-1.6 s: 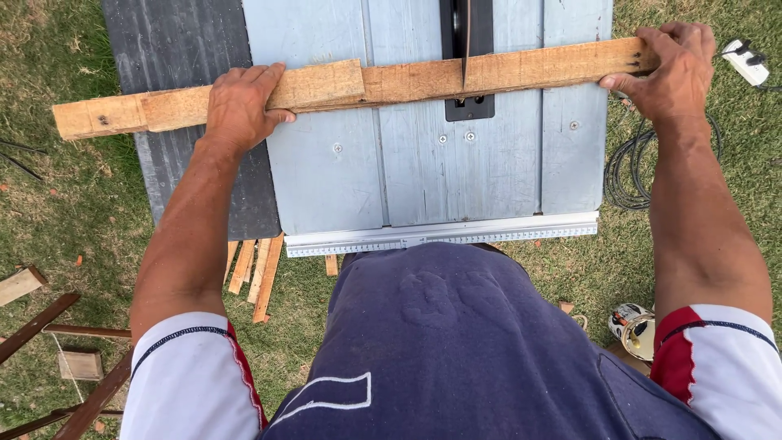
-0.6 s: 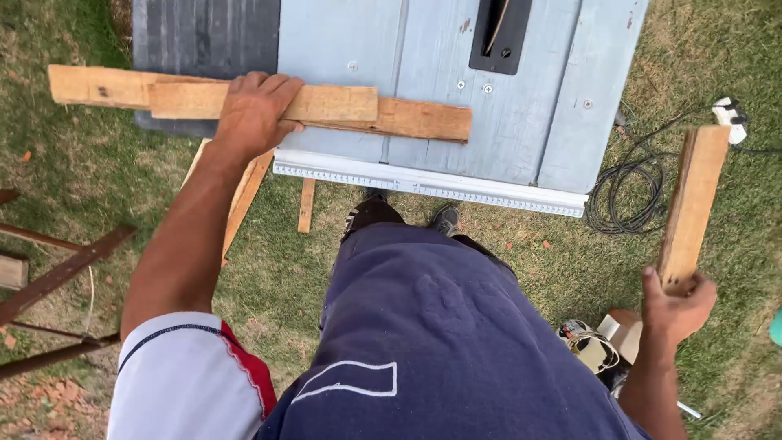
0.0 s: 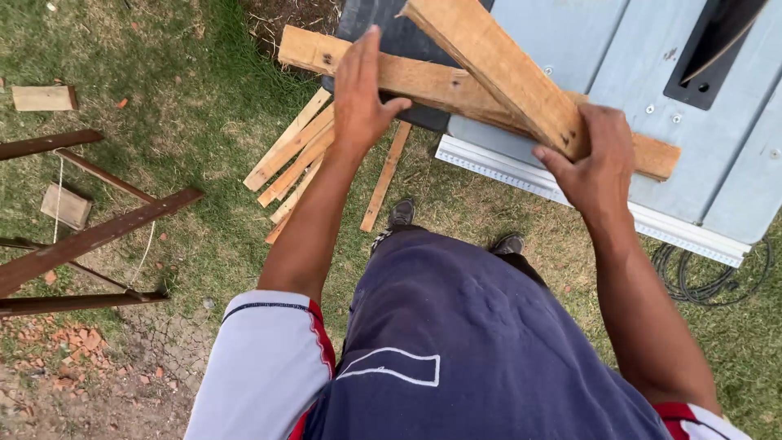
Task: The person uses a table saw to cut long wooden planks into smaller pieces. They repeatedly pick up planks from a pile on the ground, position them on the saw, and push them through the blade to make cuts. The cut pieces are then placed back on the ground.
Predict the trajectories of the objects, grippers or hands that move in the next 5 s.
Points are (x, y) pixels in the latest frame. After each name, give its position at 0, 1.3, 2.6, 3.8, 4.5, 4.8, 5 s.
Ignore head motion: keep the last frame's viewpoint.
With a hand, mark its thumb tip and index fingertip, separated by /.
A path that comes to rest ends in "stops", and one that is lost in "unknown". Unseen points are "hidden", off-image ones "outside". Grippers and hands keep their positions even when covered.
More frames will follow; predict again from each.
long orange-brown wooden plank: (470, 98) (469, 86) (554, 122) (512, 107) (568, 131) (591, 131) (600, 132)
short wooden plank: (440, 86) hidden (609, 146) (599, 143) (668, 170) (711, 176) (696, 176)
short thick wooden piece: (495, 67) (508, 51) outside stops
left hand: (416, 103)/(378, 30) (434, 58)/outside (511, 143)/(538, 97) (512, 144)/(536, 99) (610, 172)/(649, 130) (625, 178)/(662, 128) (542, 137)/(551, 75)

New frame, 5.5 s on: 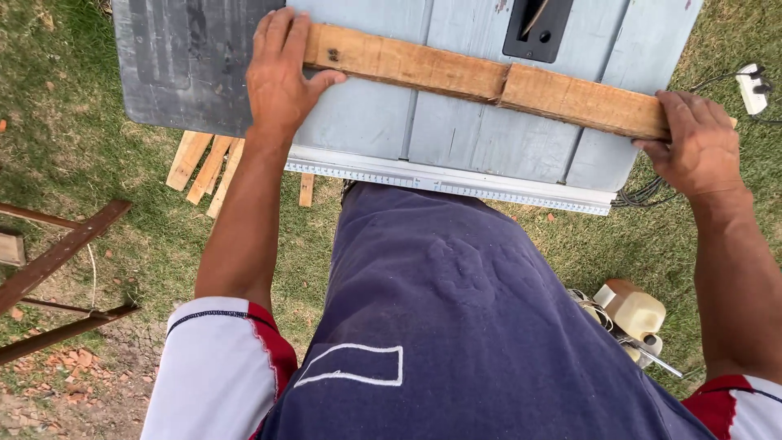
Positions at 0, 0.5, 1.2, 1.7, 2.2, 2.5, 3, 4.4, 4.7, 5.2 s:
long orange-brown wooden plank: (477, 79) (493, 63) (500, 50) (502, 44) (503, 43) (504, 43) (506, 41) (437, 142) (409, 131) (409, 137)
short wooden plank: (611, 108) (630, 83) (634, 75) (638, 70) (639, 68) (639, 67) (639, 64) (248, 42) outside outside
left hand: (347, 78)/(303, 19) (358, 70)/(311, 7) (359, 54)/outside (360, 49)/outside (361, 48)/outside (359, 47)/outside (360, 45)/outside (265, 114)/(219, 55) (273, 114)/(225, 58) (282, 124)/(247, 62)
right hand: (635, 141)/(663, 90) (661, 119)/(686, 63) (666, 110)/(692, 53) (668, 107)/(693, 48) (664, 103)/(694, 46) (666, 103)/(693, 47) (663, 97)/(691, 46) (327, 130)/(328, 71) outside (274, 61)/(264, 9)

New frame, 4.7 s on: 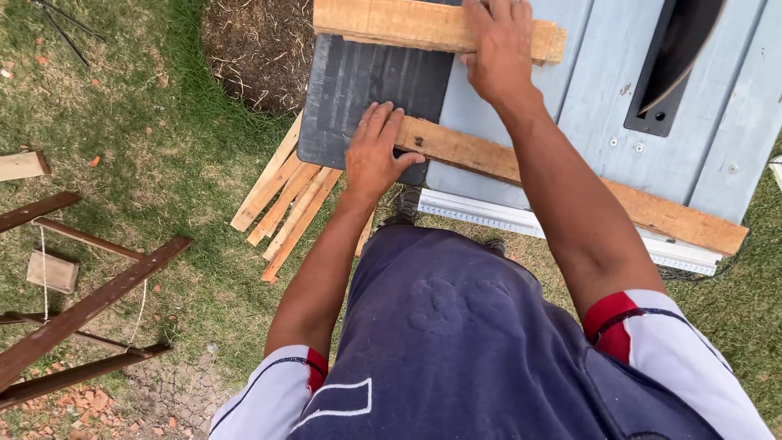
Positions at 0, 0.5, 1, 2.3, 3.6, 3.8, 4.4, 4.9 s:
long orange-brown wooden plank: (556, 181) (565, 184) (566, 187) (654, 134) (662, 125) (663, 123) (665, 120) (664, 115)
short wooden plank: (422, 23) (461, 27) stops
left hand: (424, 161)/(400, 112) (439, 169)/(427, 117) (492, 185)/(483, 135) (572, 134)/(538, 83) (565, 125)/(532, 71) (564, 125)/(533, 70) (565, 122)/(535, 68) (567, 118)/(535, 62)
right hand: (463, 61)/(469, 9) (456, 116)/(471, 77) (674, 249)/(720, 218) (763, 183)/outside (767, 170)/outside (767, 169)/outside (770, 164)/outside (775, 159)/outside

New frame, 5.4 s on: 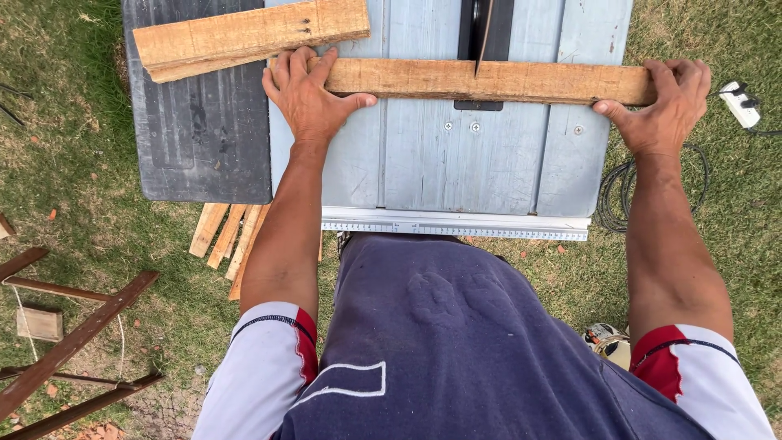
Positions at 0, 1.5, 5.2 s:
long orange-brown wooden plank: (474, 81) (383, 22) hidden
short wooden plank: (252, 32) (252, 32) outside
short thick wooden piece: (250, 57) (250, 57) (14, 338)
short sawn wooden block: hidden (571, 23) outside
left hand: (382, 102)/(335, 52) (377, 61)/(329, 38) outside
right hand: (595, 105)/(645, 62) (599, 73)/(645, 50) outside

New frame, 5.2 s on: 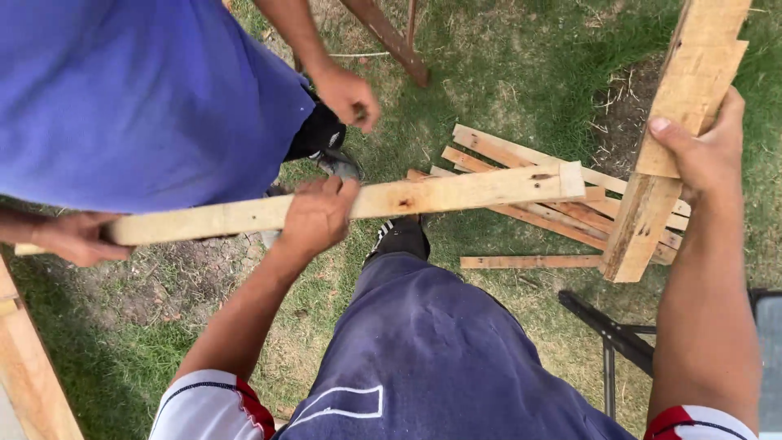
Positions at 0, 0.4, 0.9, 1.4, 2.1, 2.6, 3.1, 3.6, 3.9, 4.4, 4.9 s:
short wooden plank: (694, 79) outside outside outside outside hidden hidden hidden hidden hidden hidden
short thick wooden piece: (654, 202) (604, 5) outside outside hidden hidden hidden hidden hidden hidden hidden
short sawn wooden block: (715, 92) outside outside outside hidden hidden hidden hidden hidden hidden hidden
long pale plank with a knot: (305, 210) (314, 224) (368, 203) (413, 184) (517, 180) outside outside outside outside outside outside
left hand: (350, 198)/(351, 189) (377, 203)/(379, 193) unknown
right hand: (655, 120)/(711, 83) outside unknown

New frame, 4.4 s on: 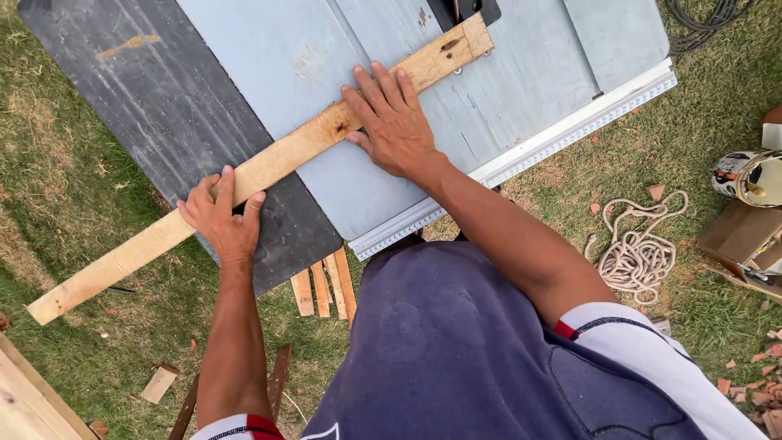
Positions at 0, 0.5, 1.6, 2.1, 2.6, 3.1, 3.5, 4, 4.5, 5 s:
long pale plank with a knot: (266, 169) (267, 162) (260, 159) (257, 156) (257, 153) (257, 152) (257, 147) stops
left hand: (262, 193)/(231, 171) (263, 188)/(232, 164) (259, 181)/(229, 159) (257, 178)/(227, 156) (257, 177)/(225, 153) (255, 175)/(225, 152) (255, 172)/(223, 150) stops
right hand: (344, 136)/(344, 89) (342, 129)/(346, 83) (339, 122)/(343, 77) (337, 120)/(341, 74) (334, 118)/(340, 72) (336, 116)/(338, 71) (331, 114)/(337, 68) (330, 112)/(336, 65) (330, 110)/(336, 64) (325, 108)/(334, 61)

